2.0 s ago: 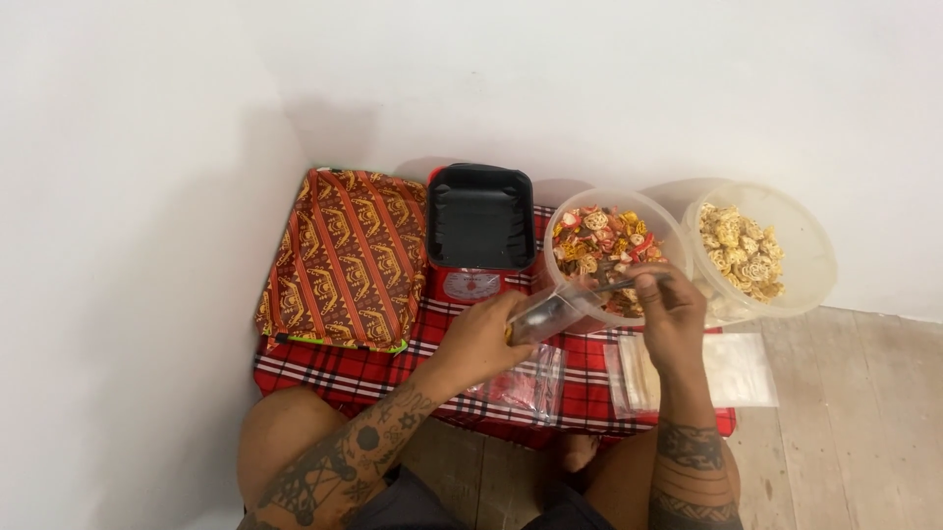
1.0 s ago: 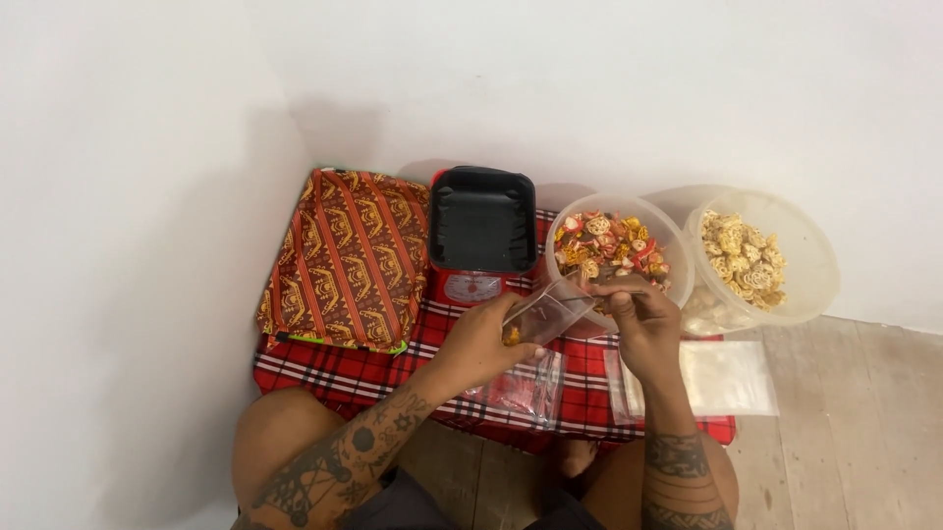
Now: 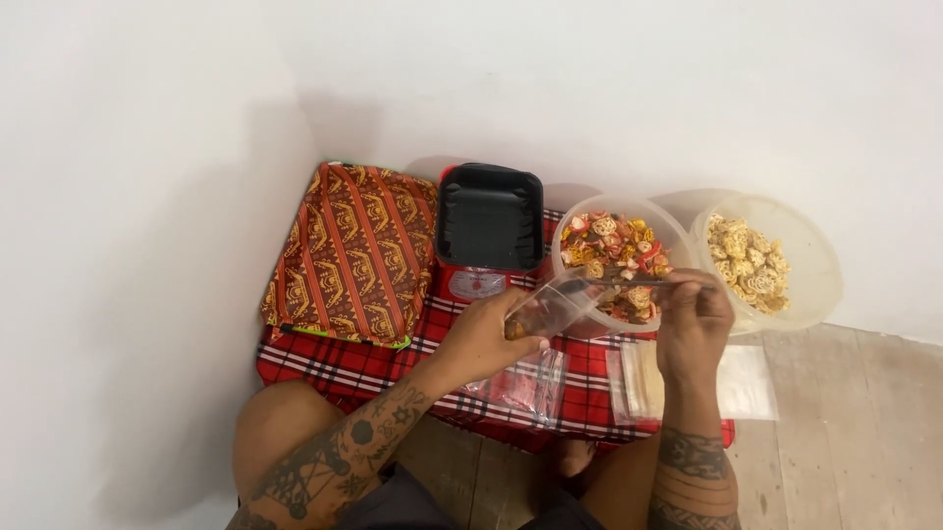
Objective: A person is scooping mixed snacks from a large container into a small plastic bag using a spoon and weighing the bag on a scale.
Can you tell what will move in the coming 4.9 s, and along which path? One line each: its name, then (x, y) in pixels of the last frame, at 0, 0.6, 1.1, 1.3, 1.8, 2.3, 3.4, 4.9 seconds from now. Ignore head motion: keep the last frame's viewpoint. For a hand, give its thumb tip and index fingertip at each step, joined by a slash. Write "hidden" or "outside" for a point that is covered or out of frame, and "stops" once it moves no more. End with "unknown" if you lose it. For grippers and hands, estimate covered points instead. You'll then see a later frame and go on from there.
clear plastic bag with mixed snacks: (542, 312) (543, 310) (538, 314) (541, 319) (536, 317) (537, 337) (535, 338) (537, 223)
metal spoon: (619, 284) (627, 282) (608, 293) (588, 320) (599, 299) (605, 291) (628, 289) (631, 306)
left hand: (540, 347)/(533, 309) (544, 347)/(538, 307) (539, 349)/(535, 313) (542, 353)/(539, 312) (552, 338)/(540, 309) (549, 306)/(550, 317) (540, 291)/(539, 323) (508, 257)/(483, 208)
right hand: (694, 285)/(674, 282) (690, 286)/(669, 281) (680, 283)/(654, 284) (627, 303)/(613, 307) (675, 292)/(653, 293) (678, 293)/(651, 287) (639, 298)/(629, 293) (525, 274)/(561, 236)

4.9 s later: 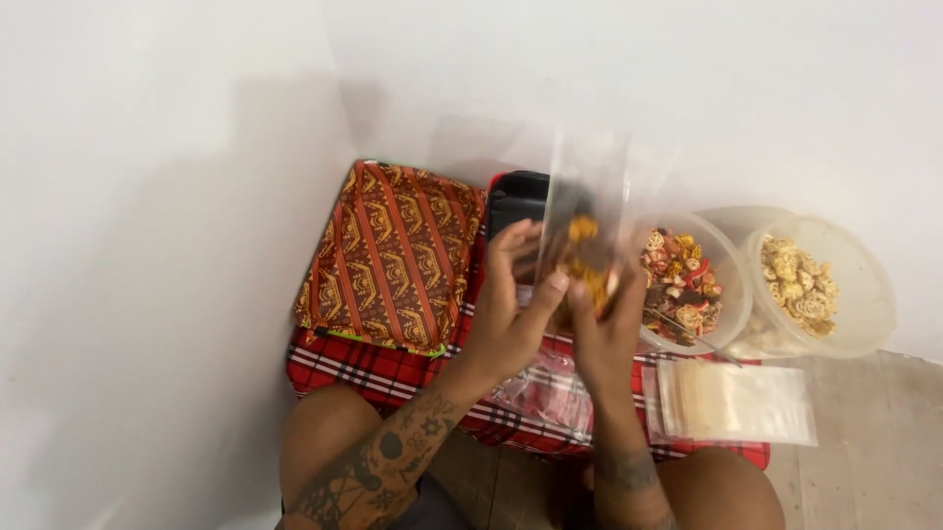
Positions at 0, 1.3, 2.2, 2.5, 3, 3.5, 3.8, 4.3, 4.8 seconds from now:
clear plastic bag with mixed snacks: (585, 236) (545, 212) stops
left hand: (565, 272)/(535, 219) (535, 382)/(538, 350) (524, 382)/(519, 345) (522, 382)/(518, 343) (520, 381)/(518, 341) (507, 368)/(514, 347) (555, 341)/(542, 349) (492, 440)/(557, 352) (519, 273)/(503, 229)
right hand: (570, 287)/(609, 250) (581, 378)/(598, 391) (563, 402)/(559, 374) (565, 399)/(561, 372) (564, 399)/(561, 373) (578, 375)/(563, 367) (588, 387)/(578, 397) (651, 321)/(622, 333) (653, 311)/(591, 282)

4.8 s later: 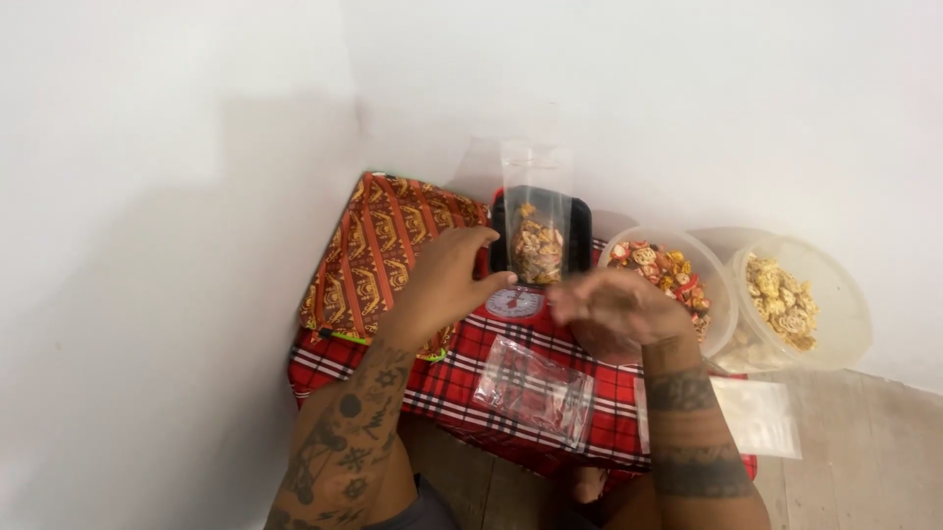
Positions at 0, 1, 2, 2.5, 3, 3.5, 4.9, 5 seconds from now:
clear plastic bag with mixed snacks: (538, 221) (549, 219) (570, 246) (556, 258) (559, 259) (556, 269) (576, 326) (578, 326)
metal spoon: (659, 334) (659, 334) (659, 334) (659, 334) (645, 344) (672, 306) (661, 307) (659, 306)
left hand: (508, 282)/(495, 241) (542, 296)/(524, 243) (572, 304)/(539, 235) (542, 303)/(529, 266) (563, 295)/(537, 246) (548, 296)/(542, 256) (559, 358)/(535, 303) (578, 363)/(538, 300)
right hand: (635, 320)/(577, 292) (560, 243)/(588, 210) (674, 283)/(667, 279) (709, 363)/(707, 329) (677, 374)/(645, 336) (705, 302)/(694, 298) (692, 299)/(684, 295) (699, 298)/(687, 296)

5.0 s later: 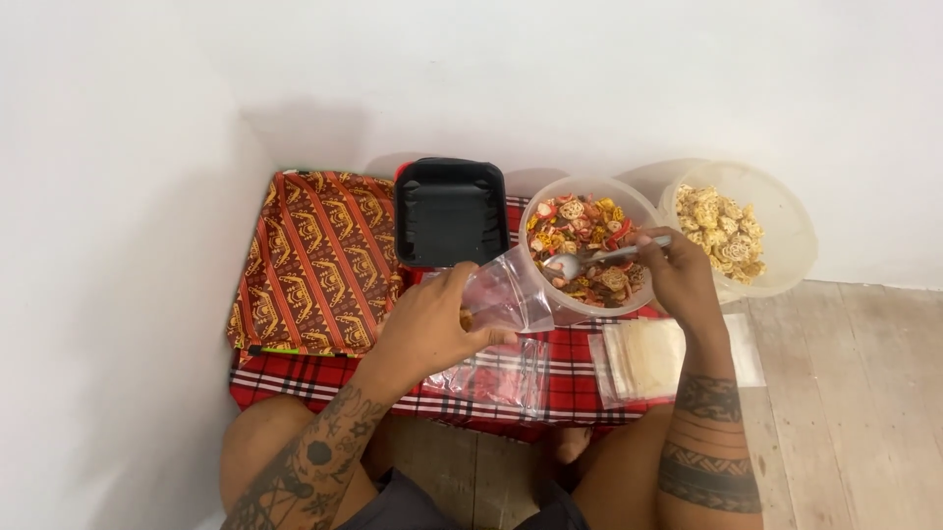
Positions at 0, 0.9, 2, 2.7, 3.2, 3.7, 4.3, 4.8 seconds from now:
metal spoon: (601, 256) (559, 275) (532, 277) (537, 283) (536, 287) (528, 293) (535, 289) (523, 296)
left hand: (516, 333)/(474, 274) (519, 330)/(480, 283) (516, 320)/(474, 268) (518, 339)/(493, 283) (512, 327)/(479, 270) (519, 334)/(492, 278) (519, 336)/(492, 280) (524, 337)/(503, 288)
right hand: (641, 240)/(630, 239) (607, 246)/(595, 248) (572, 274)/(554, 269) (583, 279)/(572, 274) (585, 283)/(573, 282) (568, 295)/(554, 289) (586, 285)/(573, 280) (564, 297)/(551, 292)

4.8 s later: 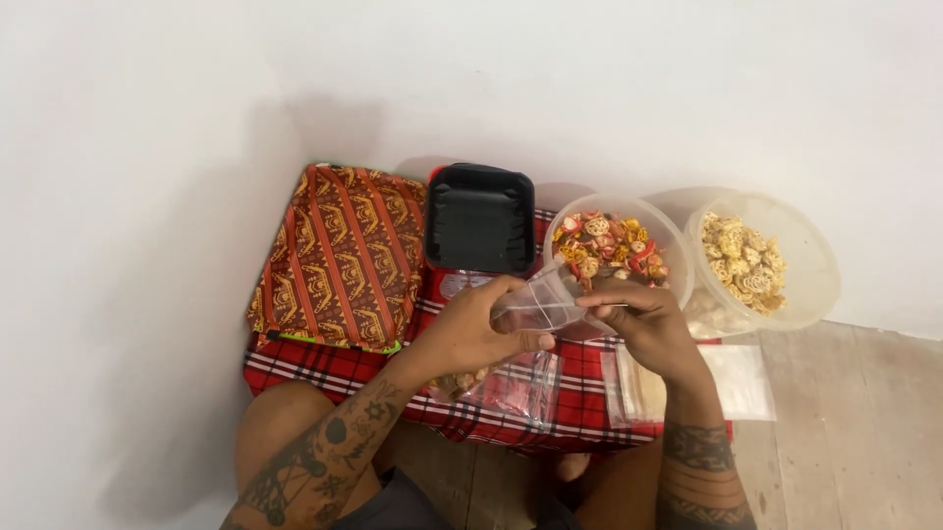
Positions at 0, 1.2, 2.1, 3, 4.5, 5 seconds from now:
metal spoon: (551, 305) (556, 315) (568, 306) (554, 307) (567, 310) (581, 283)
left hand: (554, 345)/(532, 295) (535, 345)/(533, 310) (537, 347)/(528, 306) (534, 350)/(522, 286) (523, 343)/(515, 284) (520, 340)/(510, 280)
right hand: (592, 309)/(579, 303) (595, 308)/(583, 306) (611, 302)/(598, 298) (593, 306)/(583, 301) (606, 298)/(592, 297) (651, 274)/(632, 272)

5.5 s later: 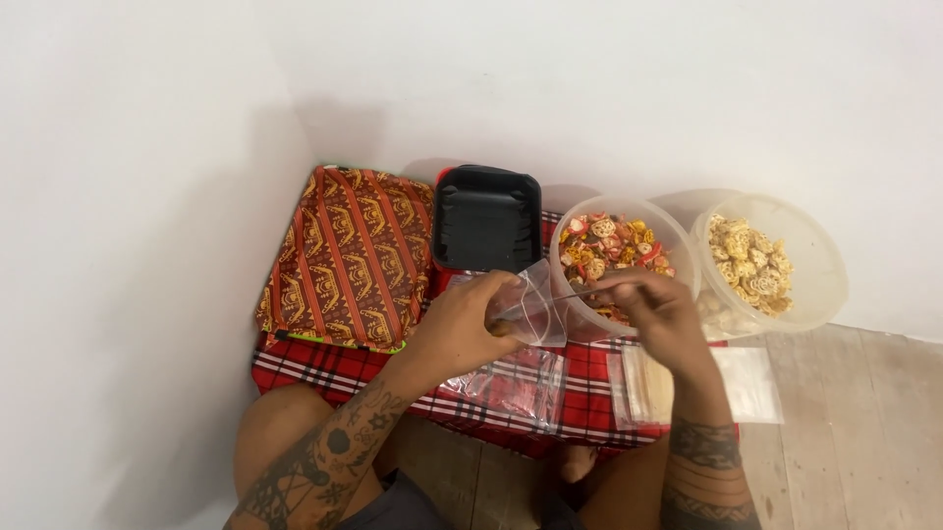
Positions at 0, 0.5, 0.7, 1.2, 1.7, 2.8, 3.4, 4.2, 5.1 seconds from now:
clear plastic bag with mixed snacks: (519, 309) (520, 311) (517, 311) (522, 313) (521, 310) (527, 362) (531, 311) (523, 301) (521, 297)
metal spoon: (567, 297) (554, 308) (591, 284) (569, 302) (559, 289) (568, 328) (560, 315) (602, 289) (586, 290)
left hand: (517, 341)/(516, 283) (518, 342)/(516, 283) (523, 340)/(515, 281) (524, 345)/(518, 285) (522, 341)/(520, 280) (529, 400)/(532, 362) (532, 343)/(521, 307) (523, 330)/(513, 300) (525, 333)/(514, 295)
right hand: (615, 286)/(597, 285) (590, 305)/(574, 301) (646, 277)/(625, 276) (620, 291)/(607, 287) (582, 280)/(566, 271) (613, 300)/(600, 302) (598, 302)/(590, 300) (663, 277)/(646, 279) (655, 286)/(638, 284)

